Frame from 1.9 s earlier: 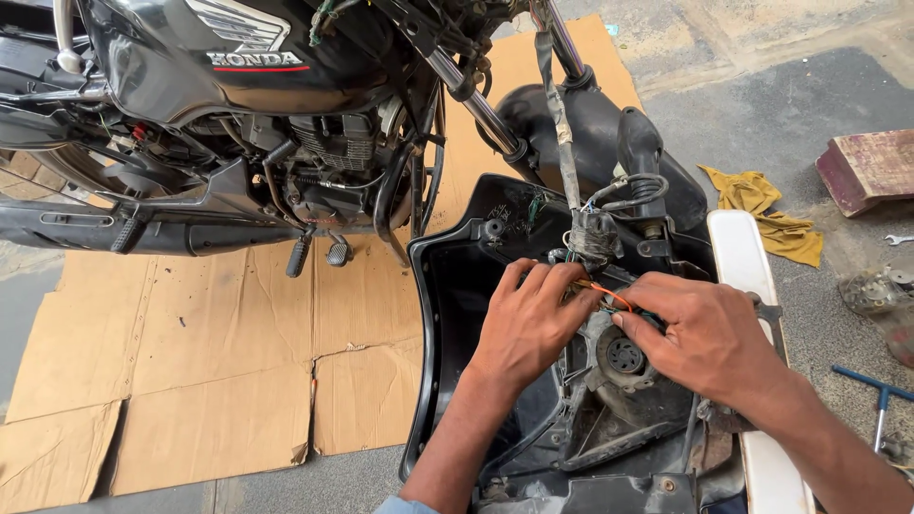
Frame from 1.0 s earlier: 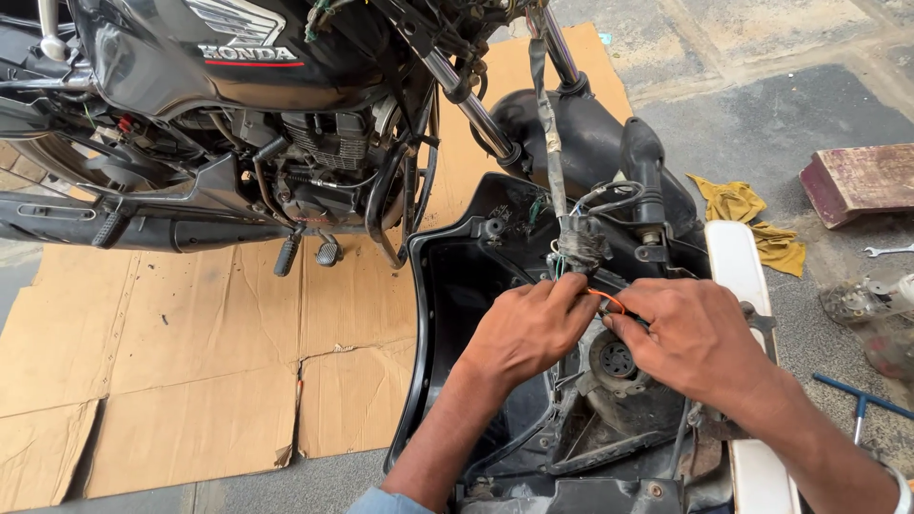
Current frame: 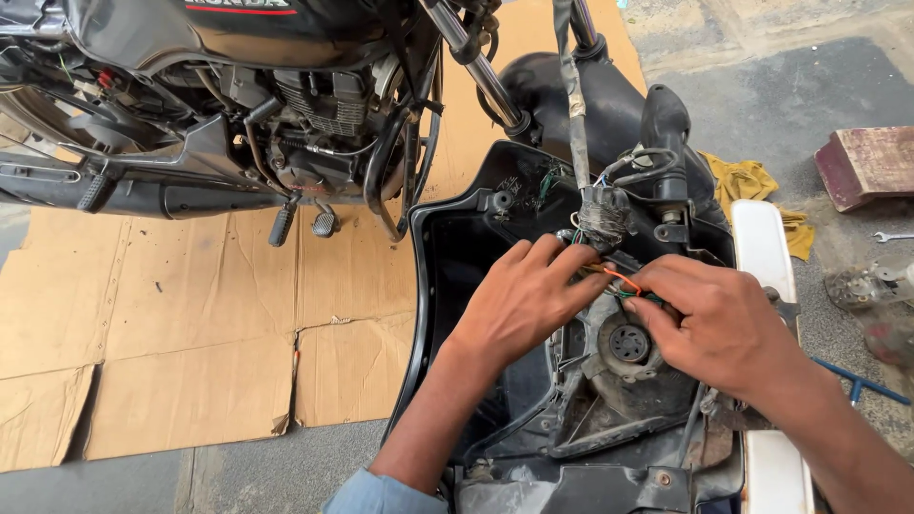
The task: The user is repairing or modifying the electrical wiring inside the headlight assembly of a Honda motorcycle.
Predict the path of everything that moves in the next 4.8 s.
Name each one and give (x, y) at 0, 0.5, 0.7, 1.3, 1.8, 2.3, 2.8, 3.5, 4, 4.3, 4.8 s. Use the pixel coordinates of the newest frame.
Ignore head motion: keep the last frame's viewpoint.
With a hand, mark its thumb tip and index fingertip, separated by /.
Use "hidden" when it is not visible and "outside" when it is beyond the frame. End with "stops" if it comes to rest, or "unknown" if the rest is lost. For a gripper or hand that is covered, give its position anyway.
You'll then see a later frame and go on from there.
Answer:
left hand: (579, 291)/(603, 272) (593, 294)/(600, 276) (603, 295)/(606, 278) (606, 304)/(613, 292) (596, 291)/(617, 280) (598, 307)/(613, 295) (598, 323)/(603, 303) (571, 294)/(598, 277) (552, 287)/(555, 264) (565, 286)/(561, 260) (574, 289)/(560, 261)
right hand: (633, 303)/(633, 287) (645, 299)/(648, 290) (653, 294)/(654, 286) (671, 295)/(653, 278) (649, 302)/(653, 283) (638, 306)/(657, 292) (630, 302)/(647, 305) (699, 307)/(691, 274) (669, 322)/(665, 289) (662, 322)/(654, 283) (661, 320)/(660, 294)

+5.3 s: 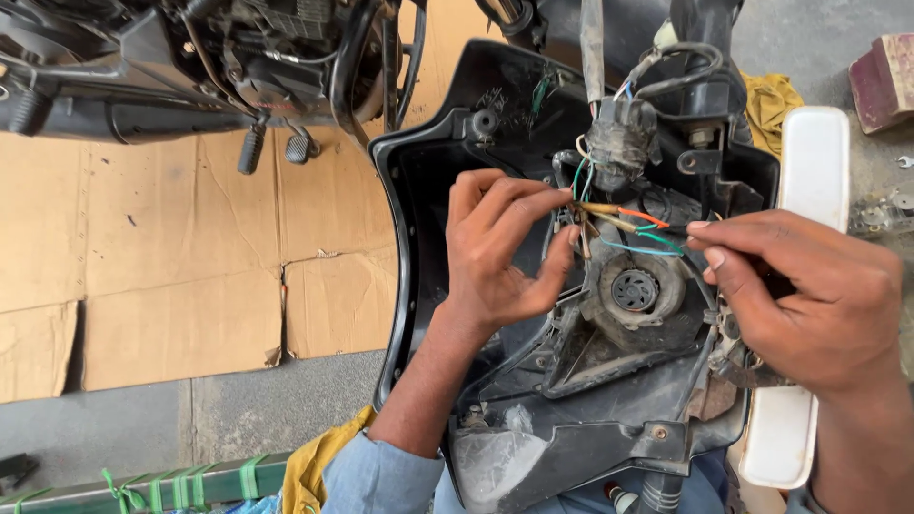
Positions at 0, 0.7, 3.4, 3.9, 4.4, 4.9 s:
left hand: (567, 226)/(561, 202) (582, 224)/(554, 235) (615, 247)/(615, 214) (603, 240)/(615, 205) (610, 229)/(608, 203) (592, 224)/(599, 195)

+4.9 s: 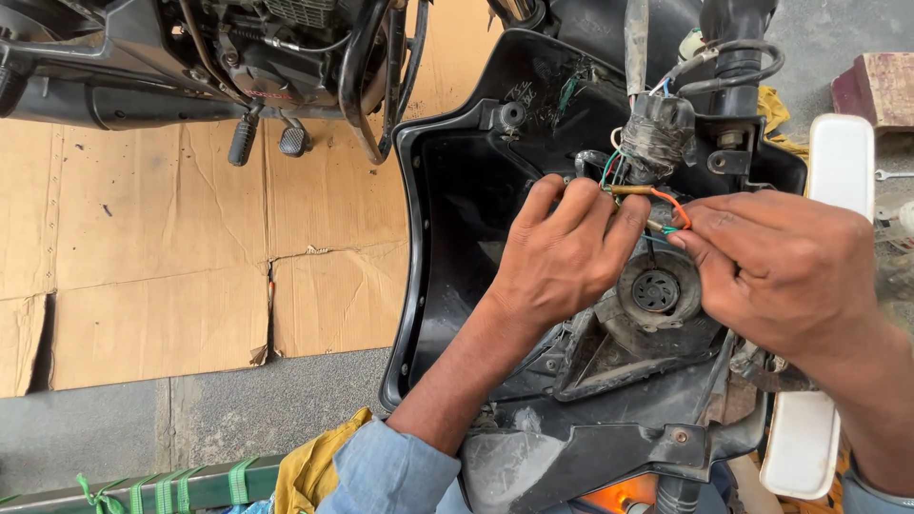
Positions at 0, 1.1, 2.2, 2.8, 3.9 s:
left hand: (625, 222)/(634, 193) (629, 219)/(634, 209) (624, 224)/(629, 216) (621, 223)/(621, 229) (626, 229)/(630, 227)

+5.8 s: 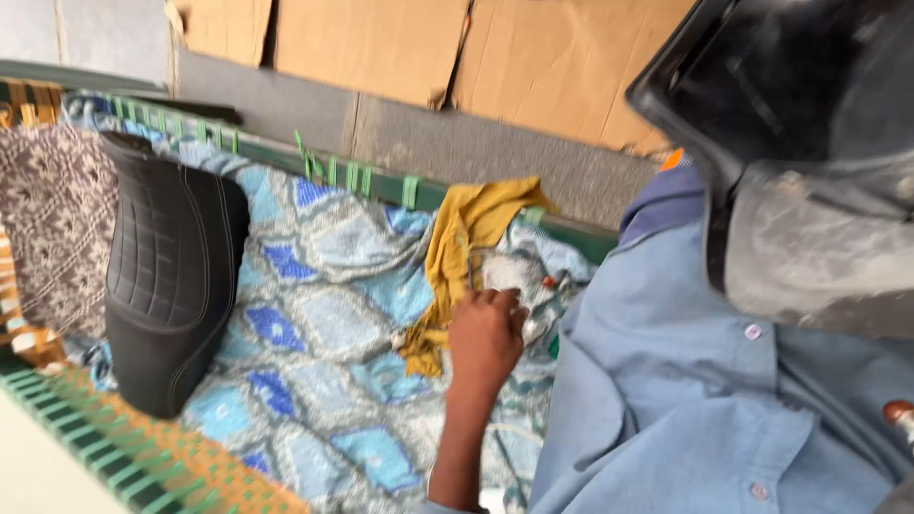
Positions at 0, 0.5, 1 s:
left hand: (519, 310)/(513, 299) (536, 331)/(517, 299) (513, 278)/(501, 264)

